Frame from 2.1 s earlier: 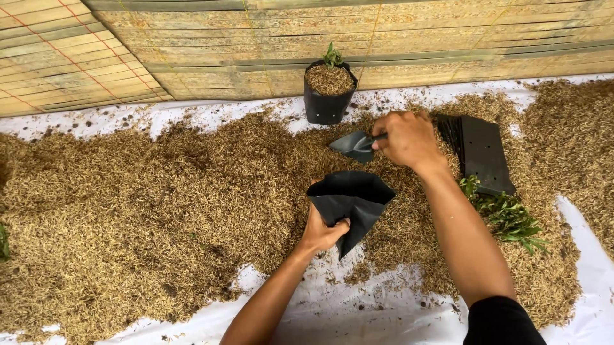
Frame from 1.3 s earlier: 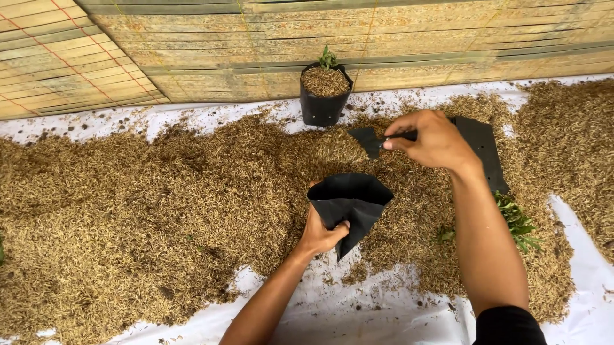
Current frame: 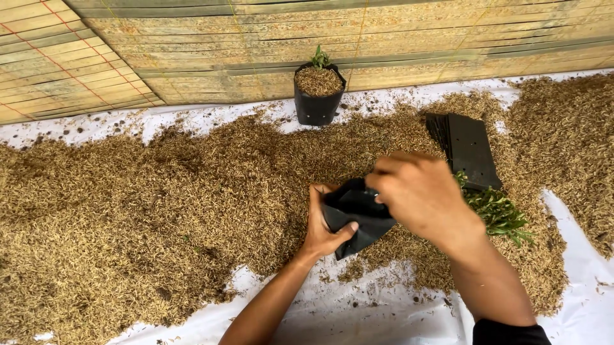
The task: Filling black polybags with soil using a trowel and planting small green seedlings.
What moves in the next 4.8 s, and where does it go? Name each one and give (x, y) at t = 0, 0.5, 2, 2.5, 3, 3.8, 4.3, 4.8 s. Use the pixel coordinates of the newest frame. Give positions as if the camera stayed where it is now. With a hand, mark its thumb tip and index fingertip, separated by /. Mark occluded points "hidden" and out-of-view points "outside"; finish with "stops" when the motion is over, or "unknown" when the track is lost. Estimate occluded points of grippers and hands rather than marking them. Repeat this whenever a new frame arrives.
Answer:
open black polybag: (357, 218) (343, 223) (342, 235) (340, 231) (341, 230) (334, 231) (344, 226) (338, 228)
dark gray hand trowel: (370, 195) (359, 208) (353, 221) (347, 207) (350, 205) (349, 231) (357, 210) (348, 219)
left hand: (363, 225)/(341, 195) (338, 199)/(339, 198) (313, 209)/(317, 208) (312, 207)/(318, 202) (319, 212)/(314, 199) (314, 220)/(315, 214) (322, 199)/(329, 194) (321, 201)/(328, 192)
right hand: (382, 191)/(381, 188) (370, 217)/(355, 206) (382, 223)/(351, 228) (370, 208)/(335, 205) (374, 206)/(338, 200) (369, 230)/(334, 224) (373, 214)/(349, 213) (362, 218)/(327, 215)

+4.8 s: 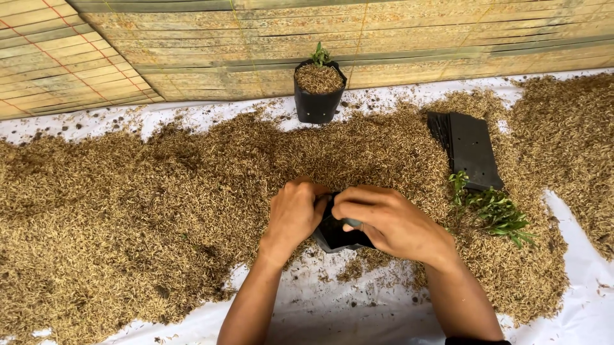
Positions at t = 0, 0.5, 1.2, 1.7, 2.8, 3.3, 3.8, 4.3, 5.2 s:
left hand: (321, 201)/(327, 193) (322, 197)/(330, 189) (325, 197)/(330, 192) (317, 199)/(324, 195) (315, 206)/(318, 210) (314, 207)/(320, 206) (315, 209)/(311, 210) (318, 205)/(322, 202) (320, 204)/(325, 197)
right hand: (361, 218)/(326, 215) (370, 214)/(340, 214) (361, 213)/(331, 214) (373, 216)/(344, 216) (364, 229)/(335, 229) (361, 228)/(332, 227) (363, 221)/(339, 223) (378, 221)/(353, 222) (374, 219)/(349, 221)

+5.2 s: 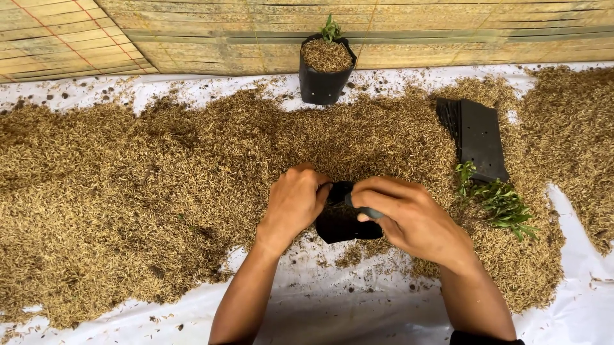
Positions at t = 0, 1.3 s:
dark gray hand trowel: (357, 205) (360, 224)
right hand: (379, 207)/(354, 208) (381, 222)/(340, 212)

